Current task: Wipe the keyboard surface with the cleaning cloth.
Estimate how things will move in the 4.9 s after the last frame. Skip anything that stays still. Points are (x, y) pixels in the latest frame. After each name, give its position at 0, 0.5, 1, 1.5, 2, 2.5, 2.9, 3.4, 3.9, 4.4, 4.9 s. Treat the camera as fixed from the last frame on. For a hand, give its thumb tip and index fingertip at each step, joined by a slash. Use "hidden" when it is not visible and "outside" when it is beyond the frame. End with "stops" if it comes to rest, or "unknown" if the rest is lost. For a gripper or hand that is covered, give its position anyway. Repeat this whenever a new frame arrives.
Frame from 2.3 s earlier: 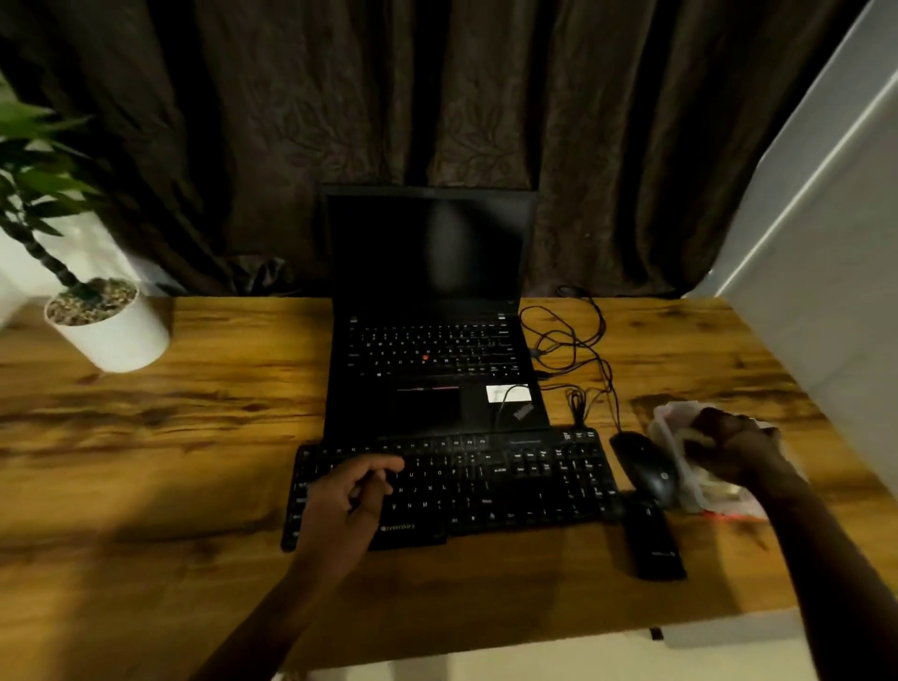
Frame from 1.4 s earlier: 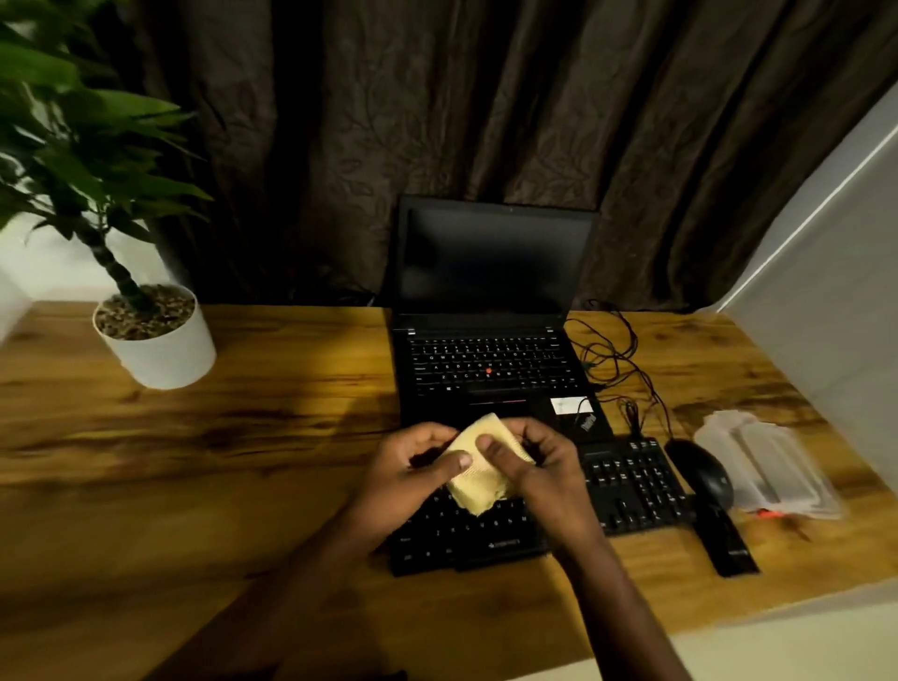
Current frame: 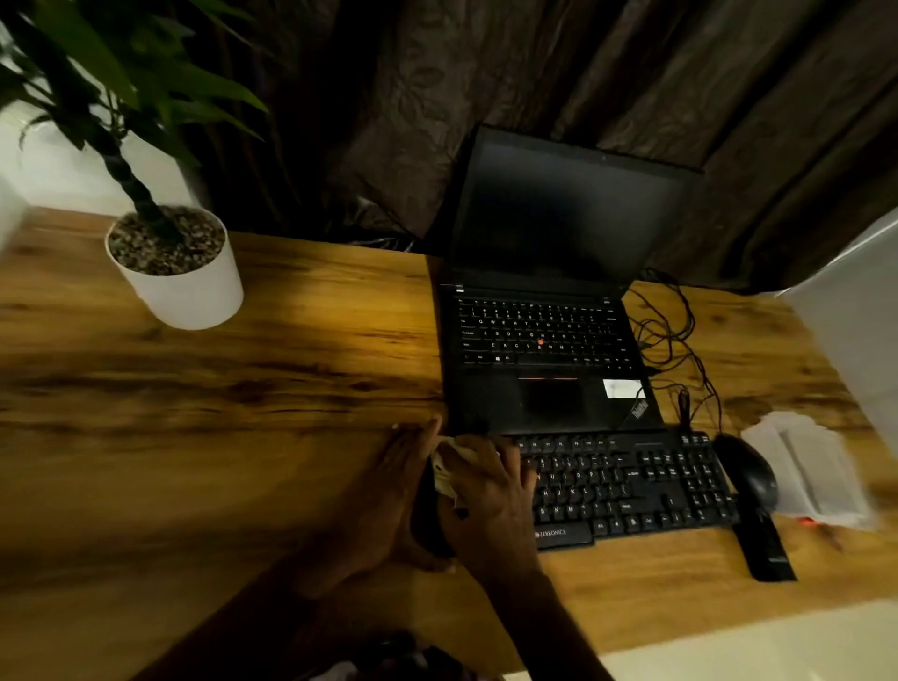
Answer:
yellow cleaning cloth: (446, 470) (446, 461) (472, 456) (460, 455) (457, 465) (490, 462) (516, 459) (514, 460) (531, 459) (551, 457) (565, 458)
right hand: (443, 498)/(440, 456) (468, 490)/(442, 456) (496, 494)/(470, 458) (483, 488)/(459, 458) (483, 499)/(457, 462) (512, 507)/(486, 459) (536, 505)/(511, 452) (536, 504)/(514, 455) (551, 492)/(529, 453) (566, 499)/(548, 451) (586, 502)/(562, 451)

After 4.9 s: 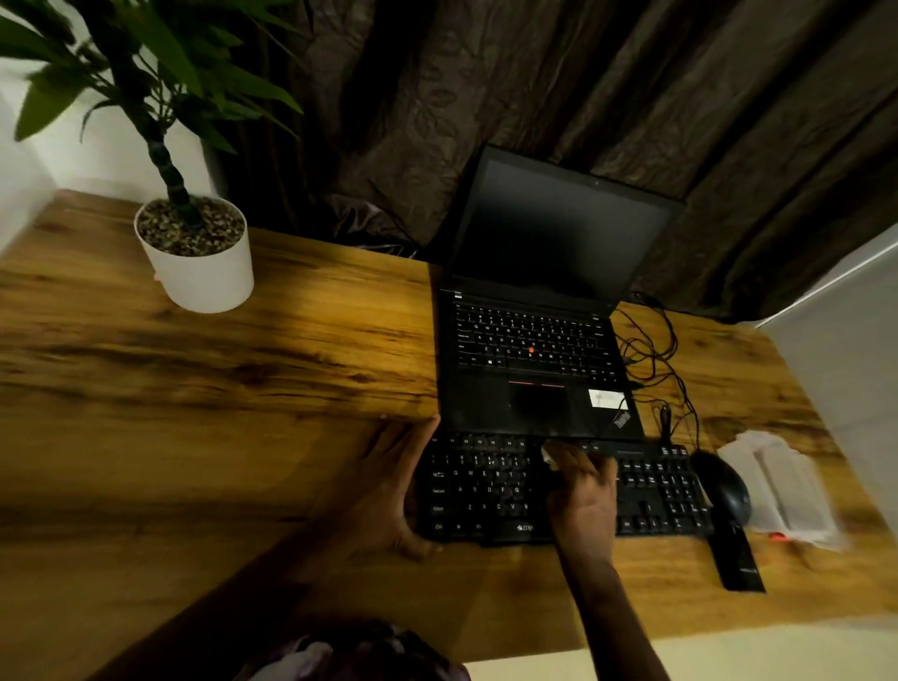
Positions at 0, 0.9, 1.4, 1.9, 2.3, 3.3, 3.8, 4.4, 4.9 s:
yellow cleaning cloth: (549, 458) (598, 458) (575, 451) (527, 454) (501, 454) (425, 478) (466, 475) (453, 476) (506, 472)
left hand: (449, 552)/(429, 412) (445, 552)/(429, 412) (449, 555)/(430, 413) (450, 556)/(430, 412) (449, 555)/(430, 410) (433, 541)/(429, 413) (439, 552)/(430, 411) (435, 545)/(431, 412) (448, 560)/(431, 411)
right hand: (567, 500)/(546, 451) (612, 488)/(600, 453) (592, 480)/(581, 451) (540, 497)/(527, 448) (516, 498)/(500, 449) (443, 506)/(418, 467) (488, 506)/(466, 465) (482, 509)/(457, 463) (521, 512)/(503, 463)

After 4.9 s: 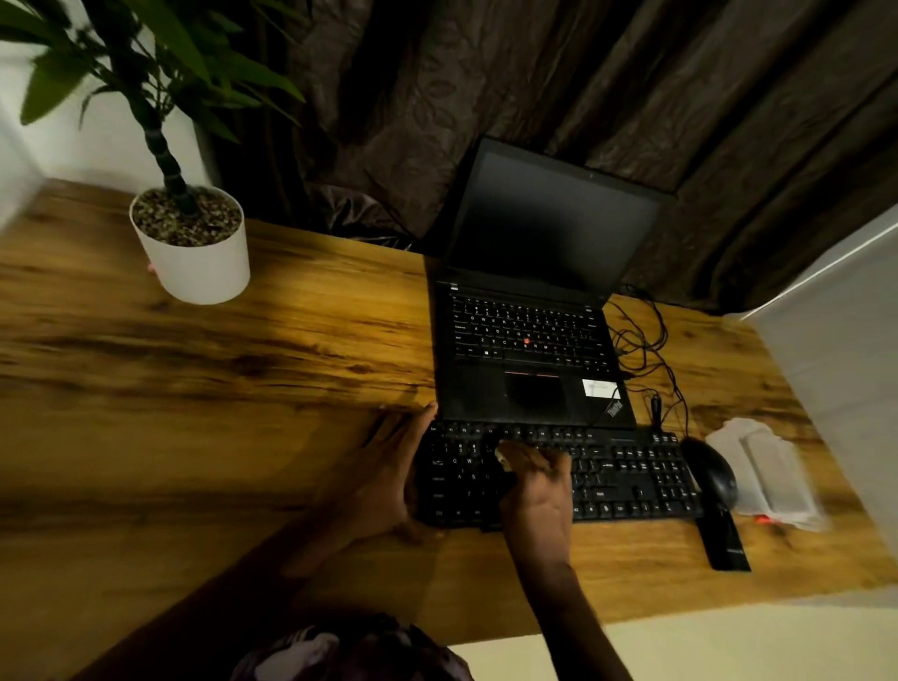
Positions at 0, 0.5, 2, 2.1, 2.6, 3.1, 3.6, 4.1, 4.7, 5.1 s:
yellow cleaning cloth: (504, 459) (500, 461) (570, 462) (586, 462) (612, 462) (593, 476) (567, 475) (570, 474) (528, 471) (518, 472)
right hand: (519, 498)/(501, 451) (520, 493)/(501, 455) (583, 496)/(569, 454) (597, 490)/(583, 454) (613, 494)/(619, 465) (596, 503)/(592, 469) (569, 505)/(566, 466) (580, 513)/(572, 469) (531, 506)/(527, 466) (527, 512)/(518, 471)

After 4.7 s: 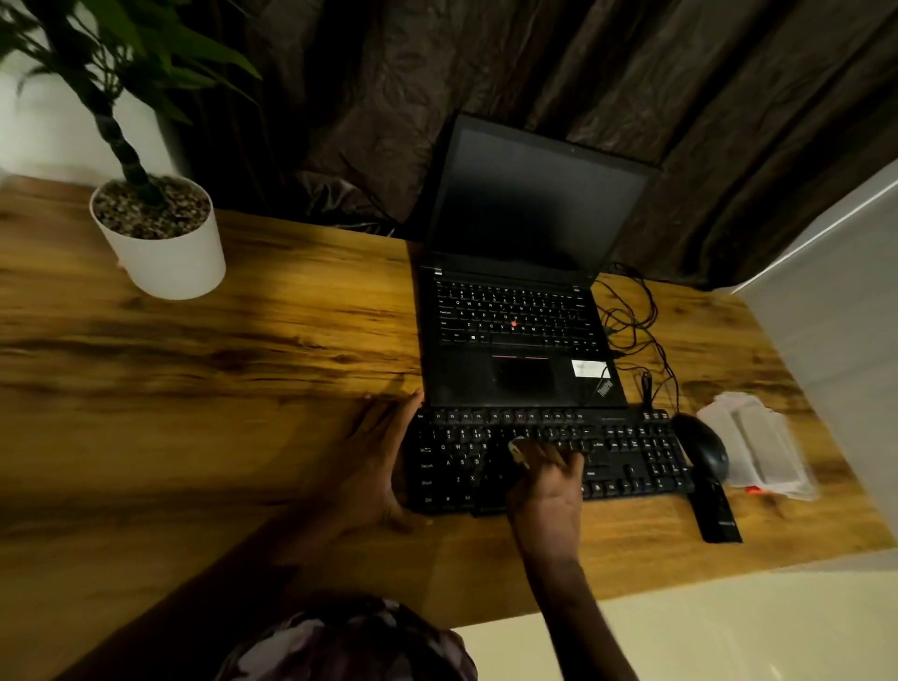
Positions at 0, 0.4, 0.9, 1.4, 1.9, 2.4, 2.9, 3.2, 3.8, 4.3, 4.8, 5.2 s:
yellow cleaning cloth: (518, 454) (508, 455) (453, 456) (414, 463) (408, 483) (453, 480) (474, 474) (471, 476) (501, 472) (513, 473) (554, 466) (585, 467)
right hand: (522, 488)/(516, 449) (518, 494)/(508, 455) (469, 489)/(450, 453) (414, 477)/(412, 465) (403, 498)/(403, 490) (479, 506)/(452, 476) (498, 510)/(470, 471) (501, 505)/(468, 470) (520, 512)/(497, 465) (540, 509)/(513, 466) (564, 503)/(551, 462) (595, 501)/(581, 463)

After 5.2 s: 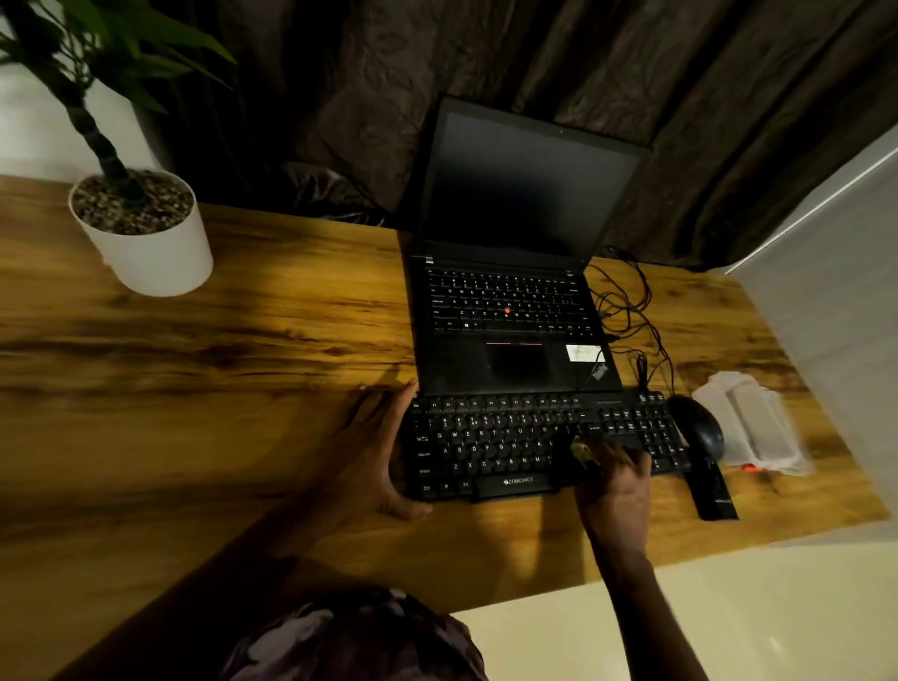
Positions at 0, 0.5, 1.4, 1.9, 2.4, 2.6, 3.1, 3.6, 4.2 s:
yellow cleaning cloth: (581, 451) (588, 448) (580, 460) (583, 467) (572, 467) (533, 469) (537, 468) (532, 468) (467, 470)
right hand: (592, 484)/(577, 447) (594, 475)/(588, 444) (595, 496)/(586, 449) (604, 494)/(584, 459) (593, 495)/(574, 466) (554, 507)/(534, 463) (554, 507)/(537, 462) (546, 512)/(532, 465) (487, 506)/(462, 469)

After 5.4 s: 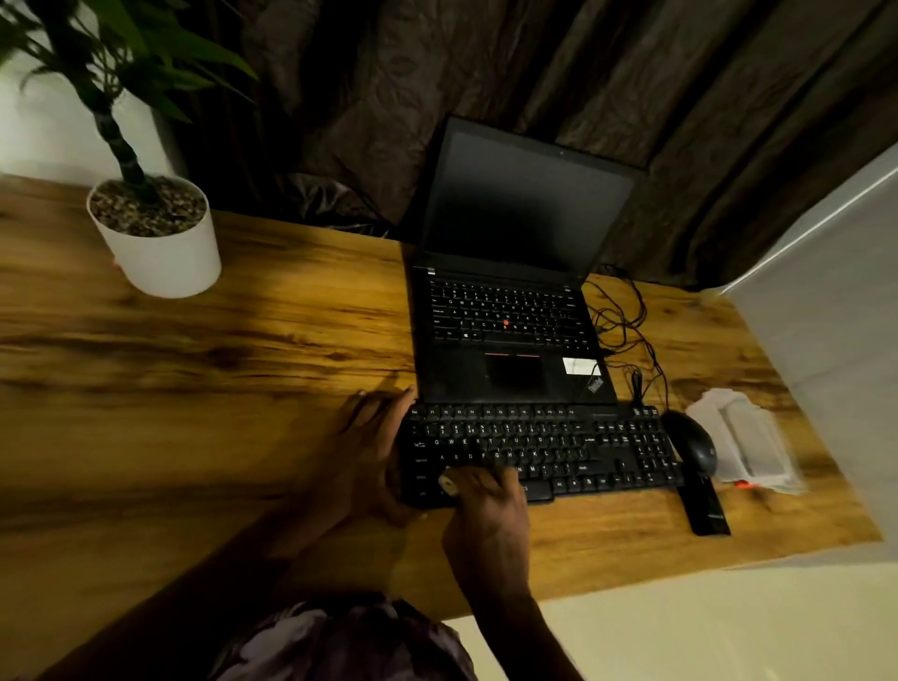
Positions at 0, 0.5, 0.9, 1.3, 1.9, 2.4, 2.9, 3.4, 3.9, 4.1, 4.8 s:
yellow cleaning cloth: (449, 484) (439, 493) (457, 498) (474, 502) (474, 509) (500, 501) (534, 495) (560, 498) (574, 494) (566, 492) (579, 490)

